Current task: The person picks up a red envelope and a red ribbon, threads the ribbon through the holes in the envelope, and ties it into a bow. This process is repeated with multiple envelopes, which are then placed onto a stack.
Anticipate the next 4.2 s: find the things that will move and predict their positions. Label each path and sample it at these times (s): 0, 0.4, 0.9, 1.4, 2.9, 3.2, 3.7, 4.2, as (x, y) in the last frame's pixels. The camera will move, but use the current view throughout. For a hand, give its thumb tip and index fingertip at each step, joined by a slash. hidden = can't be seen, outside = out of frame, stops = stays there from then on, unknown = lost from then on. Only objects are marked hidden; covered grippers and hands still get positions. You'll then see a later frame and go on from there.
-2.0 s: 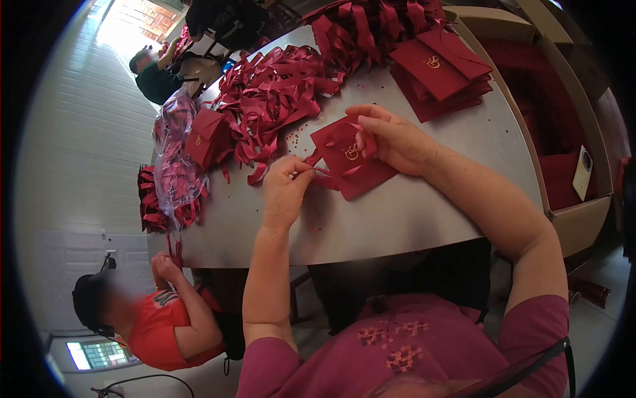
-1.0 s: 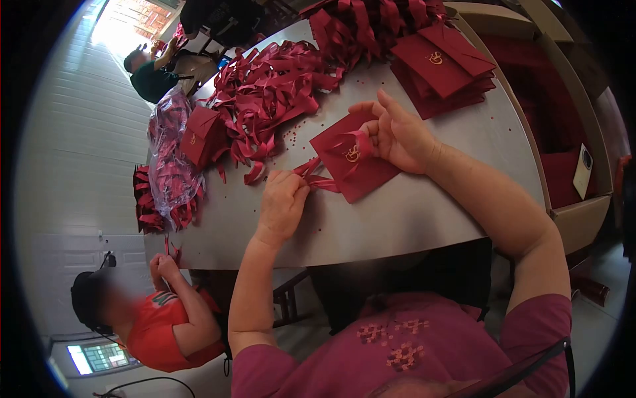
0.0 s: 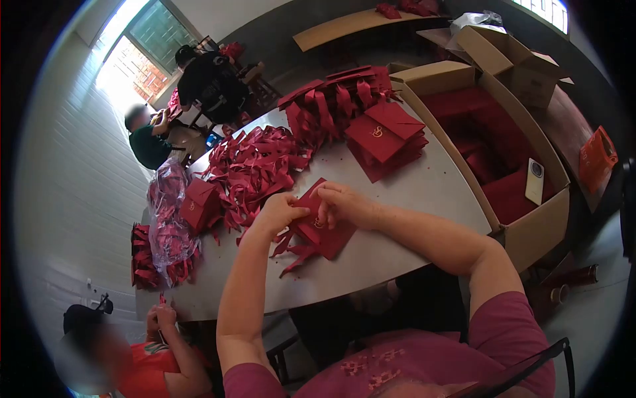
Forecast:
red envelope with gold logo and ribbon handles: (324, 220) (285, 166) (319, 42) (345, 75) stops
red envelope with gold logo: (385, 130) (385, 130) (385, 130) (385, 130) (340, 216) (346, 213) (353, 212) (357, 222)
red satin ribbon: hidden hidden hidden hidden hidden (248, 199) (255, 176) (270, 143)
left hand: (303, 210)/(296, 200) (259, 178)/(261, 174) (275, 184)/(284, 184) (289, 187)/(294, 190) (306, 212)/(297, 201) (310, 210)/(303, 202) (319, 203)/(315, 201) (322, 206)/(324, 203)
right hand: (320, 192)/(314, 201) (319, 180)/(317, 170) (341, 48)/(351, 41) (358, 77)/(369, 83) (307, 188)/(317, 186) (256, 198)/(255, 198) (253, 177)/(252, 173) (253, 137)/(251, 137)

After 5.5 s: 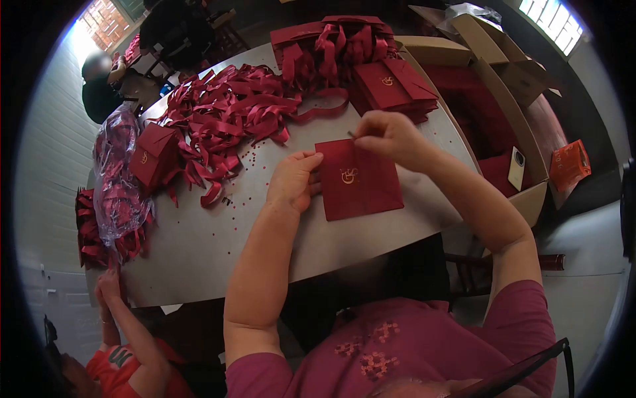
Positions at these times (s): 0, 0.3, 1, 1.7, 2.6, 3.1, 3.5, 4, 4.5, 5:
red envelope with gold logo: (359, 178) (356, 169) (353, 169) (359, 162) (360, 165) (358, 167) (358, 164) (370, 176) (353, 173) (349, 166)
red satin ribbon: (373, 142) (470, 121) (430, 149) (431, 150) (429, 148) (429, 151) (428, 150) (431, 154) (402, 147) (377, 127)
left hand: (320, 153)/(323, 153) (315, 149)/(319, 149) (315, 149)/(320, 148) (326, 140)/(338, 138) (324, 142)/(334, 139) (330, 153)/(330, 144) (324, 147)/(328, 136) (330, 159)/(335, 158) (319, 158)/(317, 161) (315, 160)/(322, 157)
right hand: (358, 143)/(360, 138) (483, 62)/(482, 58) (338, 157)/(335, 154) (344, 152)/(342, 150) (345, 147)/(344, 145) (344, 149)/(345, 143) (346, 144)/(343, 138) (346, 154)/(347, 148) (474, 151)/(466, 141) (420, 85)/(418, 72)

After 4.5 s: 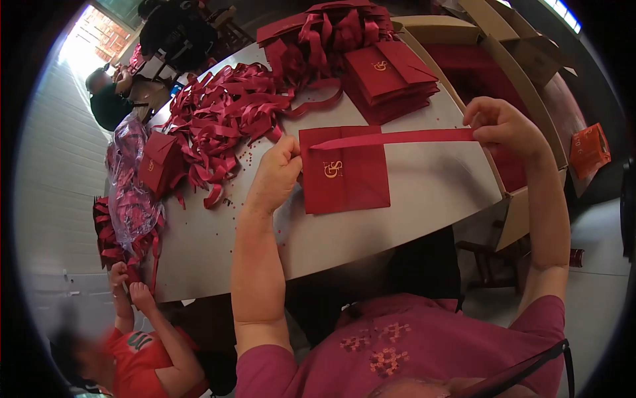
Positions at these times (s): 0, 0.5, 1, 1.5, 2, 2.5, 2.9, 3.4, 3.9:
red satin ribbon: (393, 138) (362, 119) (334, 138) (328, 144) (323, 157) (325, 147) stops
left hand: (307, 155)/(305, 159) (305, 157)/(313, 154) (288, 166)/(288, 171) (324, 156)/(318, 166) (319, 195)/(315, 198) (311, 184)/(306, 179) (312, 182)/(303, 171) (311, 178)/(302, 173) (316, 183)/(311, 180)
right hand: (477, 139)/(468, 127) (400, 68)/(397, 54) (332, 170)/(329, 162) (335, 162)/(329, 153) (339, 174)/(332, 167) (341, 163)/(341, 163) (341, 166)/(339, 164) (341, 179)/(342, 174) (338, 183)/(336, 177)

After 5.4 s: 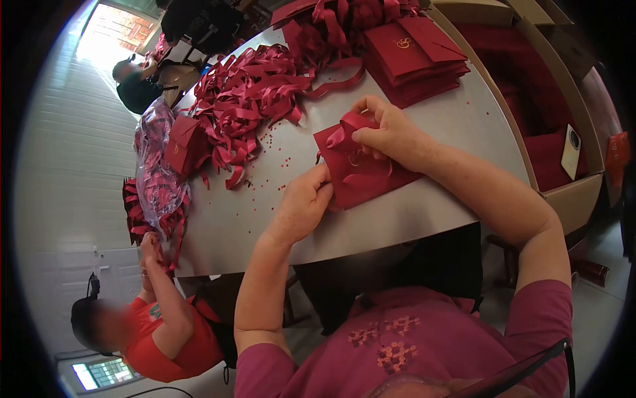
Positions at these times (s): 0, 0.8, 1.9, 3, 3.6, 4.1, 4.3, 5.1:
red envelope with gold logo: (366, 162) (364, 150) (362, 144) (362, 139) (347, 170) (349, 177) (348, 178) (340, 186)
red satin ribbon: (356, 127) (352, 132) (351, 141) (358, 129) (350, 158) (349, 163) (346, 162) (309, 207)
left hand: (330, 183)/(339, 181) (317, 164)/(317, 164) (317, 156)/(316, 152) (322, 124)/(323, 117) (292, 184)/(301, 178) (336, 215)/(315, 185) (338, 212)/(315, 184) (271, 233)/(272, 216)
right hand: (357, 137)/(351, 120) (375, 124)/(352, 98) (363, 146)/(343, 113) (366, 138)/(351, 106) (357, 155)/(341, 125) (351, 158)/(337, 131) (352, 159)/(337, 133) (345, 155)/(331, 143)

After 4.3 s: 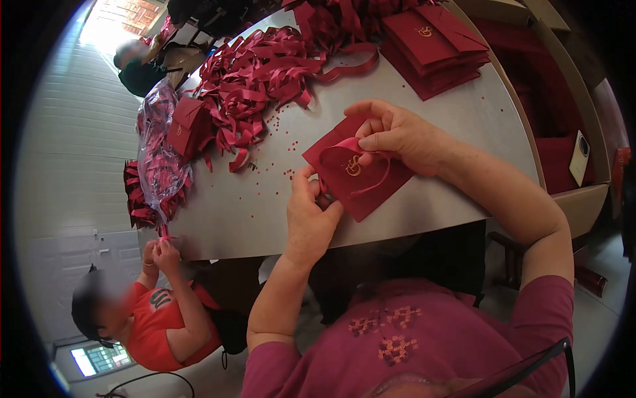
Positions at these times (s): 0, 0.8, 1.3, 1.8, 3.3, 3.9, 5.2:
red envelope with gold logo: (358, 165) (350, 173) (346, 188) (341, 180) (313, 180) (321, 182) (328, 161)
red satin ribbon: (358, 148) (316, 193) (286, 220) (286, 220) (286, 220) (286, 220) hidden
red satin ribbon: (356, 70) (356, 70) (356, 70) (356, 70) (324, 103) (379, 159) (398, 187)
left hand: (345, 200)/(323, 170) (275, 218)/(276, 201) (274, 184)/(270, 168) (303, 177)/(300, 163) (283, 154)/(265, 123) (302, 138)/(313, 125) (287, 142)/(282, 135)
right hand: (363, 146)/(348, 118) (356, 142)/(342, 129) (349, 162)/(333, 142) (376, 230)/(329, 207) (323, 107)/(303, 107) (331, 117)/(326, 101) (324, 159)/(325, 155)

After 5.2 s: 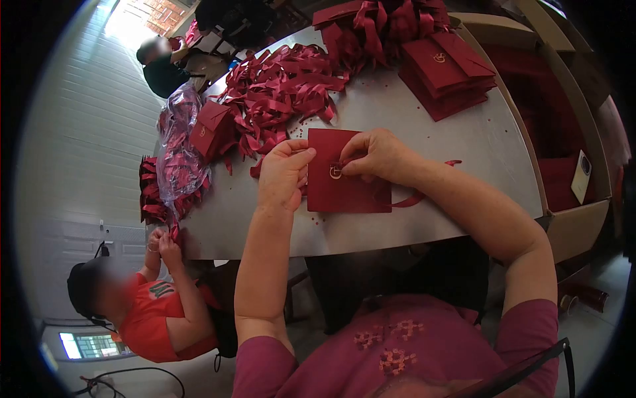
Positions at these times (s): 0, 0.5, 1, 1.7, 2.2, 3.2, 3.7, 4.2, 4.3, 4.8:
red envelope with gold logo: (348, 171) (348, 170) (350, 172) (351, 172) (351, 173) (358, 159) (358, 157) (363, 143) (364, 146) (373, 147)
red satin ribbon: (409, 199) (408, 199) (408, 198) (409, 197) (409, 197) (387, 188) (387, 187) (380, 184) (378, 187) (383, 183)
left hand: (311, 150)/(307, 143) (311, 148)/(307, 140) (324, 155)/(320, 137) (321, 145)/(313, 133) (322, 148)/(315, 137) (320, 146)/(314, 138) (320, 145)/(316, 138) (332, 148)/(325, 141) (332, 148)/(326, 142) (326, 147)/(327, 135)
right hand: (344, 169)/(345, 166) (348, 166)/(345, 165) (349, 166)/(348, 166) (350, 168)/(350, 167) (349, 169)/(350, 168) (344, 148)/(345, 148) (343, 146)/(344, 146) (349, 147)/(352, 143) (351, 147)/(354, 140) (350, 137)/(345, 133)

